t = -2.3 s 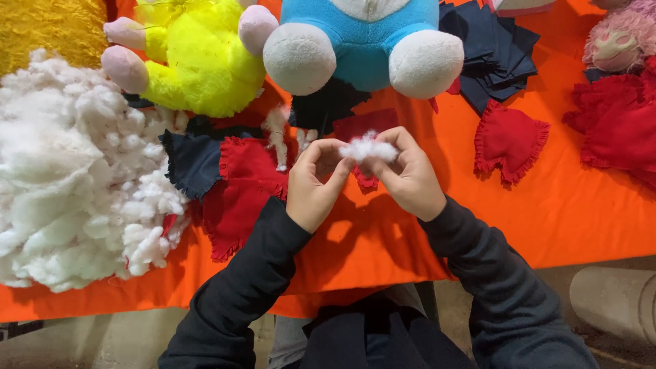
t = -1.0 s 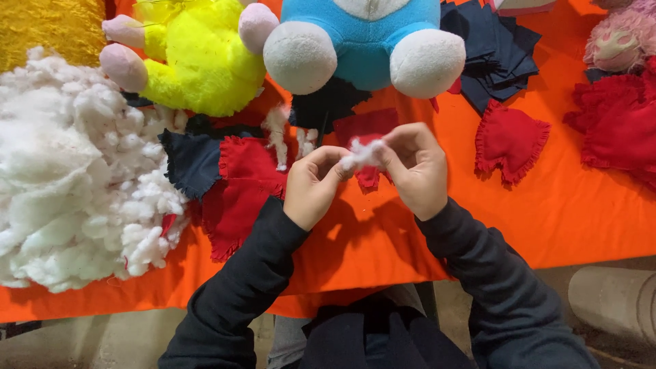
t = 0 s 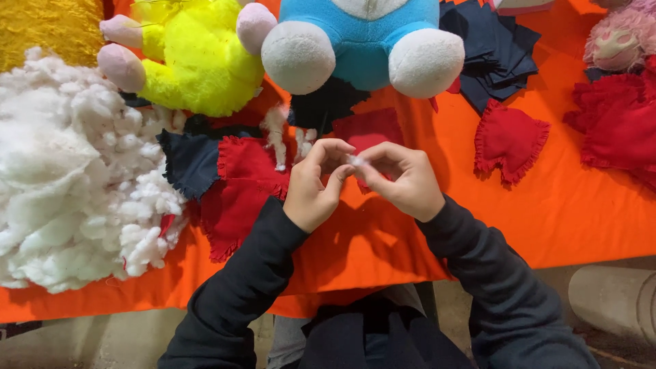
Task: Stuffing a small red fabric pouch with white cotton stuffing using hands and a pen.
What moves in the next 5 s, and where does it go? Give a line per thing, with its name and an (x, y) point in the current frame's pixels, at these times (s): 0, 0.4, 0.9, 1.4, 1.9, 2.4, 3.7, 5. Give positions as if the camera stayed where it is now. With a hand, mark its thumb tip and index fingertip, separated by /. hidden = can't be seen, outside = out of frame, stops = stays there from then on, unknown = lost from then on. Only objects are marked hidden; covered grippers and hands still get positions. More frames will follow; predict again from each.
small red fabric pouch: (368, 133) (368, 133) (368, 133) (368, 133) (368, 133) (368, 133) (355, 142) (368, 144)
white cotton tuft: (355, 162) (368, 152) (358, 147) (368, 144) (362, 151) (355, 151) (375, 142) (372, 177)
left hand: (351, 163)/(352, 148) (354, 162)/(349, 143) (350, 159)/(334, 144) (352, 157)/(346, 140) (359, 166)/(346, 147) (363, 163)/(349, 141) (363, 164)/(346, 155) (367, 169)/(360, 150)
right hand: (356, 168)/(355, 161) (383, 138)/(381, 135) (382, 139)/(378, 133) (393, 135)/(391, 127) (368, 157)/(367, 136) (364, 152)/(362, 142) (385, 138)/(384, 122) (360, 159)/(372, 162)

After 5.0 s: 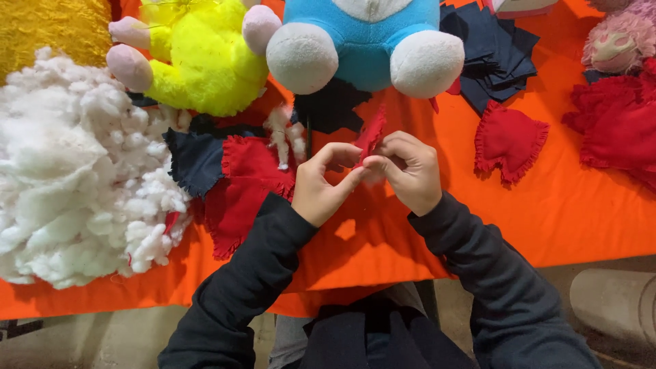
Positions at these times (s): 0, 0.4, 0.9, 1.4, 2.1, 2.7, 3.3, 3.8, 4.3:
small red fabric pouch: (370, 138) (366, 138) (315, 138) (344, 132) (350, 132) (346, 151) (367, 146) (319, 140) (326, 141)
white cotton tuft: (373, 175) (370, 174) (356, 186) (365, 158) (367, 154) hidden hidden hidden hidden
left hand: (368, 168)/(361, 149) (349, 155)/(351, 150) (326, 159)/(341, 159) (349, 156)/(350, 148) (356, 157)/(357, 152) (372, 174)/(373, 172) (336, 159)/(310, 120) (315, 142)/(315, 141) (327, 137)/(316, 137)
right hand: (362, 158)/(373, 161) (365, 150)/(372, 159) (364, 182)/(365, 169) (374, 156)/(375, 150) (374, 153)/(378, 145) (362, 155)/(371, 149) (369, 143)/(378, 136) (361, 158)/(353, 152) (359, 174)/(338, 145)

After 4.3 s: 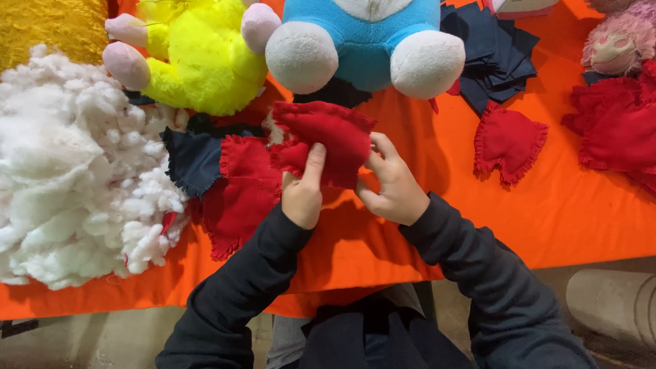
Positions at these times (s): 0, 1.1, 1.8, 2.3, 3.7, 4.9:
small red fabric pouch: (328, 141) (343, 149) (346, 146) (363, 164) (361, 149) (363, 132)
left hand: (328, 137)/(316, 136) (347, 157)/(349, 148) (351, 149)/(341, 135) (365, 169)/(360, 159) (363, 154)/(352, 154) (373, 165)/(364, 168)
right hand: (359, 174)/(338, 145) (372, 177)/(347, 143) (360, 161)/(354, 133) (369, 156)/(368, 152) (355, 157)/(359, 139) (371, 146)/(372, 137)

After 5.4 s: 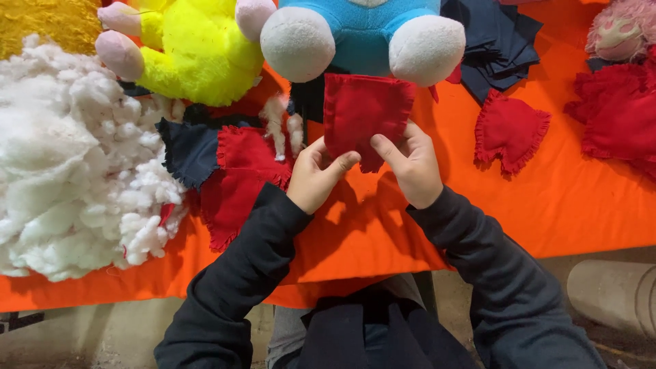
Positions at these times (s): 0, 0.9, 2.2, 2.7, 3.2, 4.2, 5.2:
small red fabric pouch: (366, 118) (364, 119) (355, 152) (358, 148) (358, 152) (362, 156) (372, 153)
white cotton tuft: (295, 132) (295, 132) (295, 132) (295, 132) (295, 132) (295, 132) (329, 127)
left hand: (366, 147)/(358, 143) (355, 144)/(348, 150) (351, 148)/(344, 148) (355, 152)/(345, 140) (359, 152)/(354, 135) (353, 157)/(352, 144) (321, 120)/(318, 113)
right hand: (373, 135)/(372, 126) (365, 146)/(364, 132) (363, 172)/(395, 142) (352, 168)/(373, 151) (361, 149)/(355, 148) (366, 148)/(371, 148) (389, 124)/(397, 103)

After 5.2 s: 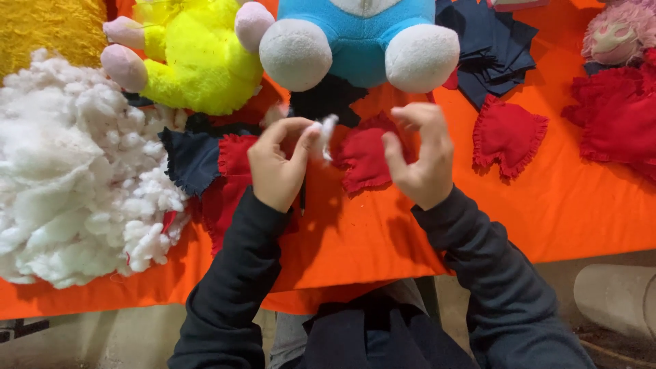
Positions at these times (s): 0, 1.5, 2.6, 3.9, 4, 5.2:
white cotton tuft: (326, 134) (361, 150) (353, 138) (351, 162) (358, 158) (353, 148)
left hand: (320, 127)/(316, 121) (356, 163)/(352, 159) (337, 147)/(332, 144) (359, 163)/(359, 158) (359, 158)/(359, 155) (351, 153)/(347, 143)
right hand: (386, 131)/(394, 110) (361, 159)/(366, 155) (389, 135)/(385, 129) (364, 148)/(359, 143) (378, 134)/(372, 128) (363, 144)/(355, 132)

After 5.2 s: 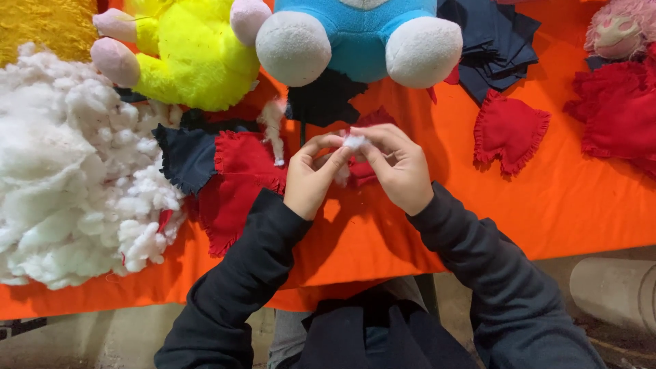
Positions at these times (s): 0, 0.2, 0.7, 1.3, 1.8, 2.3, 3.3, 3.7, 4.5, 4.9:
white cotton tuft: (353, 145) (357, 141) (358, 146) (351, 136) (351, 133) (367, 130) (349, 143) (354, 153) (353, 143) (354, 152)
left hand: (351, 149)/(347, 140) (342, 145)/(338, 133) (355, 154)/(359, 151) (339, 144)/(343, 142) (333, 140)/(337, 140) (345, 145)/(347, 142) (345, 149)/(339, 133) (352, 154)/(347, 137) (354, 148)/(354, 144) (360, 154)/(358, 150)
right hand: (363, 141)/(355, 128) (379, 128)/(383, 120) (370, 136)/(369, 129) (396, 110)/(398, 105) (393, 118)/(394, 111) (384, 123)/(383, 115) (356, 148)/(354, 125) (353, 154)/(351, 143) (360, 142)/(358, 128) (361, 149)/(359, 143)

